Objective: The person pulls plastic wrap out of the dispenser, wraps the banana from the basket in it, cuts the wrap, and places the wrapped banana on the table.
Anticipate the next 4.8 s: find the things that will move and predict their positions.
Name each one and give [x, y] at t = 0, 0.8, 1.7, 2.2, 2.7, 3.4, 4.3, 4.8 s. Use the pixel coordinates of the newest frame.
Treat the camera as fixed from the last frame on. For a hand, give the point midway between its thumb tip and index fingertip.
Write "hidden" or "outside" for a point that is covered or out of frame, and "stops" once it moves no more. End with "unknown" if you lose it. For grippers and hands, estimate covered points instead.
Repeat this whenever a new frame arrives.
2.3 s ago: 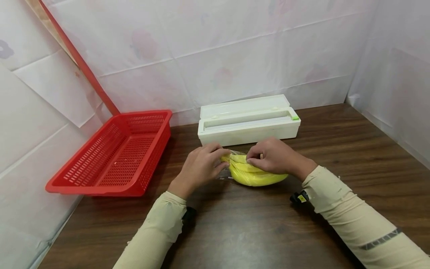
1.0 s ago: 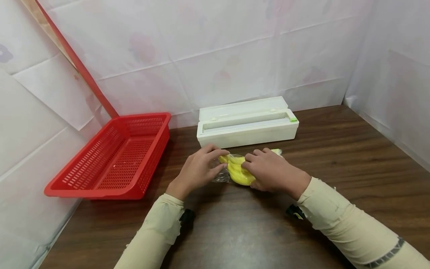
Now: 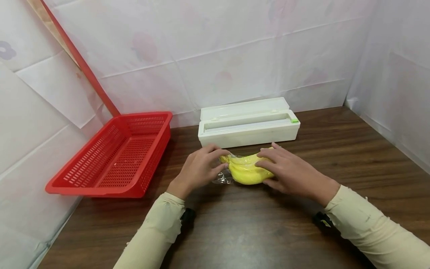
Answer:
left hand: [223, 161] [224, 160] [220, 152] [213, 153] [208, 153] [207, 144] [202, 139] [212, 141]
right hand: [256, 176] [262, 169] [263, 172] [263, 172] [264, 174] [262, 175] stops

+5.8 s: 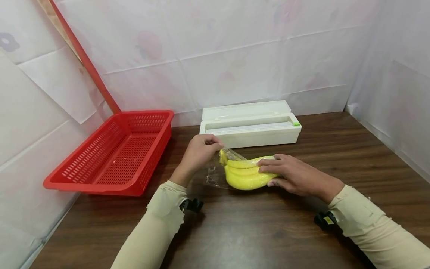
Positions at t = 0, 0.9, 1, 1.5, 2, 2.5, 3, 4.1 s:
left hand: [217, 146] [220, 151] [219, 152] [217, 149] [214, 148] [213, 150] [212, 154] [216, 152]

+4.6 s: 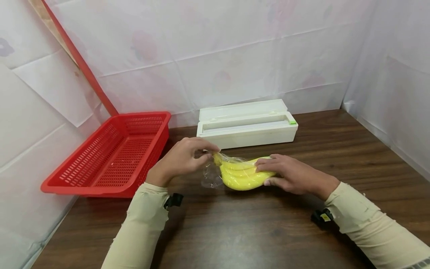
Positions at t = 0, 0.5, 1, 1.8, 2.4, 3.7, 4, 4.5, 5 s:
yellow banana bunch: [246, 173] [251, 167] [253, 167] [257, 167] [257, 167] [257, 166] stops
clear plastic wrap sheet: [227, 168] [232, 163] [235, 162] [242, 163] [243, 163] [240, 164] [239, 163] [238, 160] [238, 160]
left hand: [208, 154] [217, 151] [221, 155] [229, 158] [231, 157] [228, 158] [226, 157] [220, 151] [223, 155]
right hand: [255, 178] [259, 172] [261, 172] [252, 158] [248, 163] [241, 176] [243, 176] [246, 171] [250, 170]

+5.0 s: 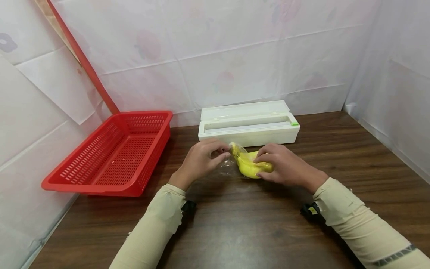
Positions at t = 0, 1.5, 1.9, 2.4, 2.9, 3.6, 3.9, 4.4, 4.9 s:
yellow banana bunch: [257, 164] [257, 163] [255, 166] [254, 166] [252, 167] stops
left hand: [224, 155] [225, 155] [224, 157] [218, 155] [219, 156] [219, 157] [219, 157] stops
right hand: [251, 170] [258, 164] [255, 166] [255, 168] [253, 168] [252, 169] stops

